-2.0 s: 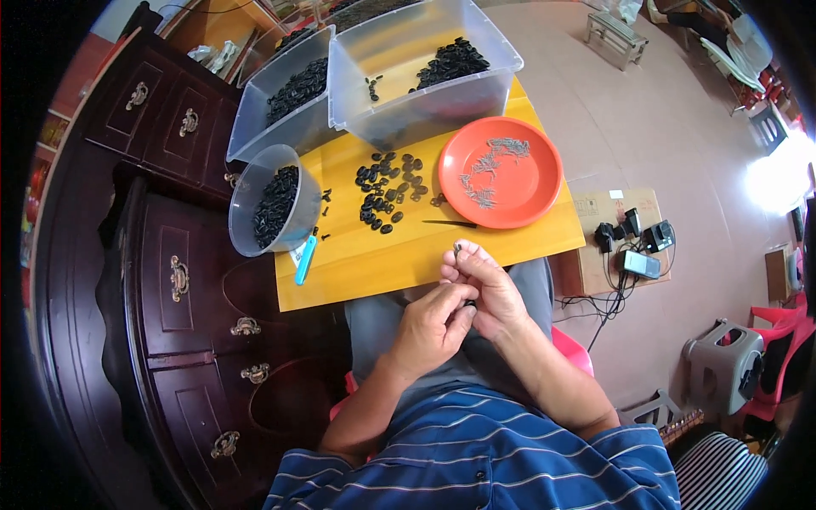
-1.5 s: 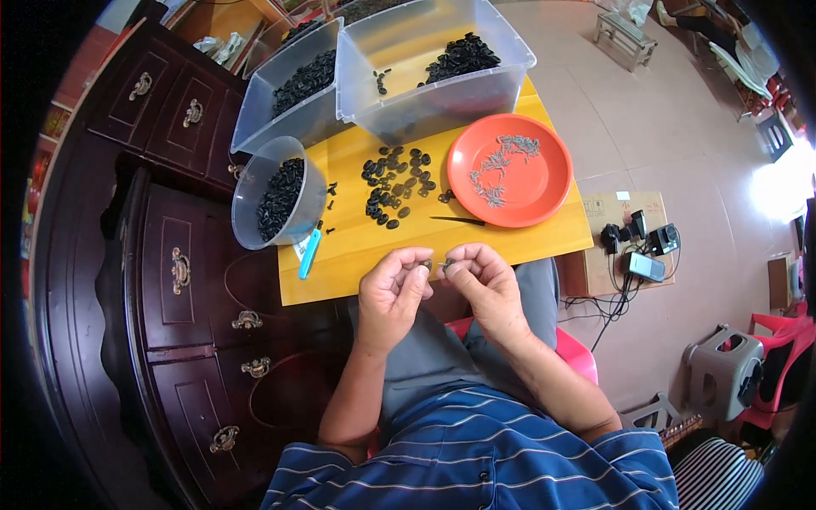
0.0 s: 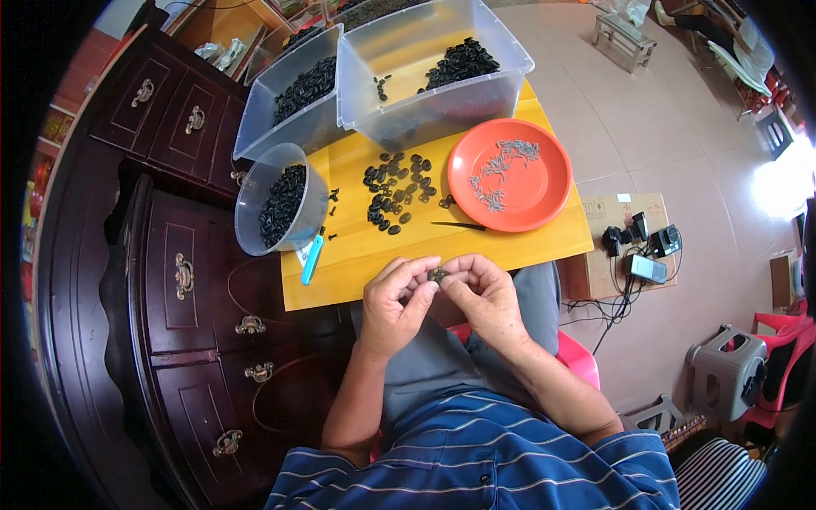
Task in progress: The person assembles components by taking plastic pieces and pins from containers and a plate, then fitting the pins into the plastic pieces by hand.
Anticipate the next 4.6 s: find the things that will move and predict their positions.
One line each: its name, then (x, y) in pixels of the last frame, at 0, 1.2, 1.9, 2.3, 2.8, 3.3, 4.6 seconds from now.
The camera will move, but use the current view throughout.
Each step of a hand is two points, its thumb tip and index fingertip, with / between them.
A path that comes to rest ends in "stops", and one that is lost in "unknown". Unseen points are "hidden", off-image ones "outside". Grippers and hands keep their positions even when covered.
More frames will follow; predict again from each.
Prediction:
black oval plastic piece: (435, 274) (442, 274) (445, 276) (384, 262) (395, 227) (379, 239) (379, 239)
left hand: (432, 285)/(436, 263) (445, 283)/(443, 260) (448, 281)/(448, 264) (393, 270)/(387, 257) (398, 250)/(392, 228) (443, 205)/(442, 197) (436, 199)/(435, 195)
right hand: (447, 278)/(445, 273) (457, 266)/(448, 272) (461, 269)/(454, 274) (478, 268)/(462, 264) (470, 273)/(456, 270) (461, 269)/(450, 267) (462, 265)/(454, 262)

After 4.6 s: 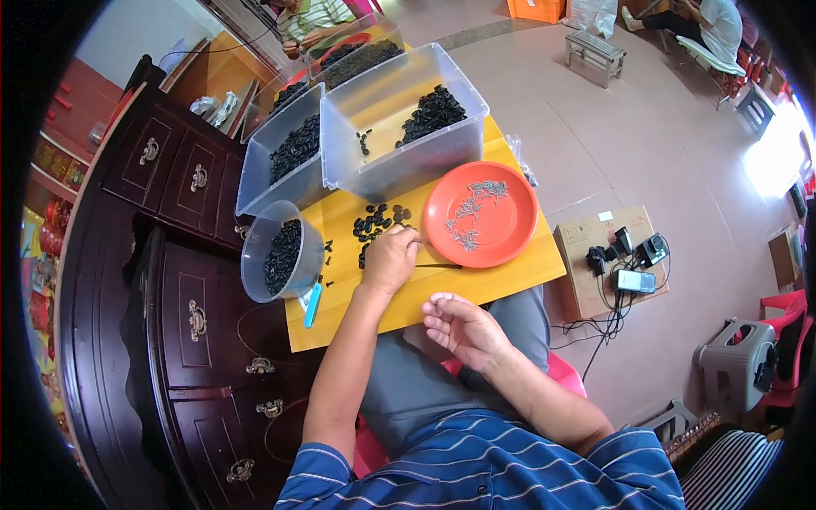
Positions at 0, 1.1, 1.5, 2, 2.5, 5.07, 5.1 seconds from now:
left hand: (419, 244)/(418, 240) (461, 226)/(461, 221) (490, 207)/(491, 204) (495, 205)/(492, 201) (478, 209)/(478, 205) (415, 313)/(411, 293) (415, 314)/(411, 293)
right hand: (443, 301)/(436, 299) (445, 292)/(440, 295) (447, 291)/(438, 288) (444, 292)/(434, 290) (445, 293)/(435, 291) (428, 316)/(430, 320) (427, 316)/(430, 321)

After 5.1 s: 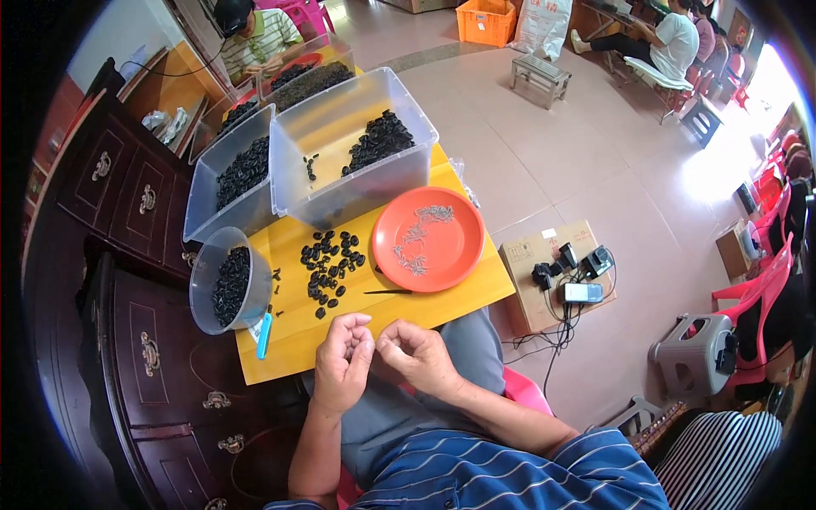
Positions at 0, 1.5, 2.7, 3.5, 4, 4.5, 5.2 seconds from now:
left hand: (370, 341)/(365, 321) (370, 354)/(362, 327) (338, 367)/(341, 366) (345, 364)/(347, 357) (363, 352)/(353, 337) (367, 355)/(354, 336) (371, 352)/(358, 334)
right hand: (382, 343)/(385, 347) (380, 345)/(378, 353) (444, 258)/(450, 257) (385, 341)/(380, 337) (383, 351)/(378, 344) (382, 351)/(373, 345) (386, 348)/(383, 340)

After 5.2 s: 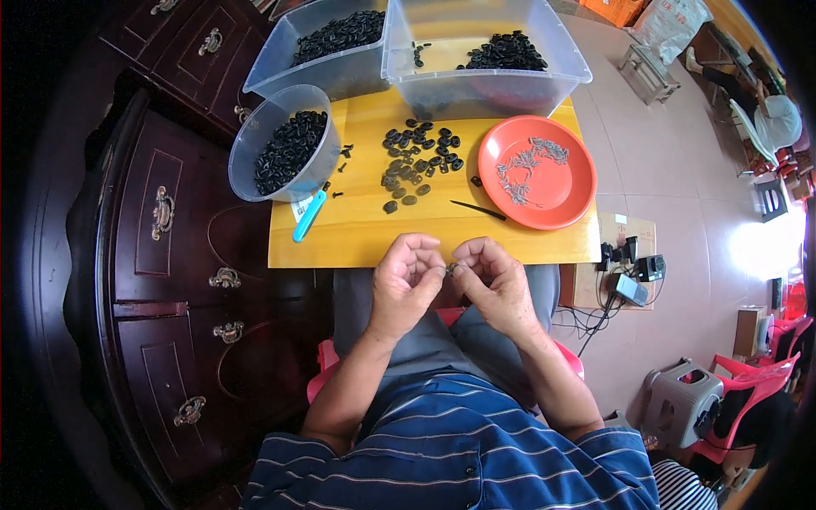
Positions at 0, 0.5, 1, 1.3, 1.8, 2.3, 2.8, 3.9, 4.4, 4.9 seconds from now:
black oval plastic piece: (409, 200) (409, 200) (409, 200) (409, 200) (409, 200) (409, 200) (406, 202) (438, 245) (443, 249) (446, 250)
thin metal pin: (447, 268) (448, 268) (448, 267) (448, 268) (449, 264) (454, 262) stops
left hand: (441, 270)/(435, 245) (441, 271)/(437, 247) (441, 268)/(432, 238) (442, 269)/(436, 238) (434, 263)/(434, 231) (375, 225)/(375, 202) (404, 209)/(407, 194) (438, 250)/(442, 238) (439, 255)/(441, 237) (442, 261)/(448, 239)

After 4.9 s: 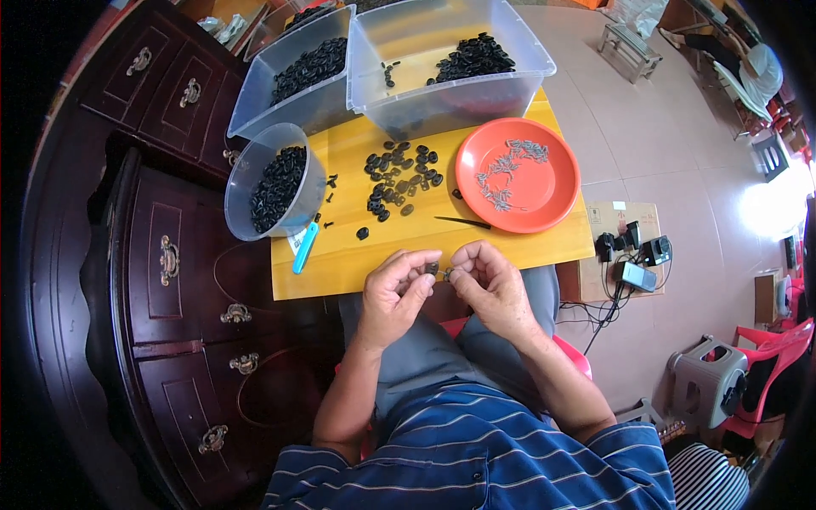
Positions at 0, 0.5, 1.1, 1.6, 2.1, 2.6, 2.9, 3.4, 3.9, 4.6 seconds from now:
black oval plastic piece: (431, 268) (432, 268) (436, 270) (446, 272) (452, 262) (458, 258) (457, 259) (457, 261) stops
left hand: (430, 278)/(434, 256) (432, 278)/(438, 255) (435, 279)/(443, 257) (442, 282)/(450, 258) (457, 282)/(447, 236) (456, 273)/(453, 243) (457, 273)/(456, 243) (458, 272)/(458, 245) (455, 277)/(458, 249) (461, 279)/(460, 252)
right hand: (454, 276)/(456, 266) (456, 275)/(456, 266) (457, 275)/(458, 265) (457, 275)/(459, 266) (464, 266)/(467, 252) (470, 264)/(472, 256) (471, 264)/(470, 258) (470, 261)/(468, 252) (465, 265)/(466, 254) (469, 259)/(475, 254)

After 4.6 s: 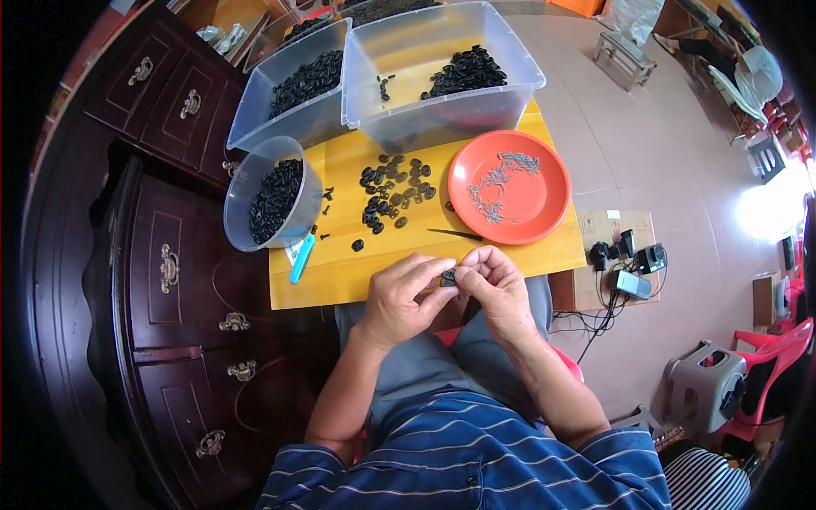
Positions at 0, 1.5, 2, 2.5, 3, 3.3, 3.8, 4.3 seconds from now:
left hand: (453, 290)/(451, 263) (449, 293)/(450, 271) (447, 286)/(445, 251) (447, 292)/(448, 258) (440, 300)/(438, 256) (439, 302)/(444, 273) (444, 297)/(443, 276) (446, 297)/(442, 281)
right hand: (460, 270)/(466, 265) (457, 274)/(457, 271) (458, 273)/(459, 269) (455, 276)/(456, 273) (456, 275)/(455, 270) (453, 277)/(453, 273) stops

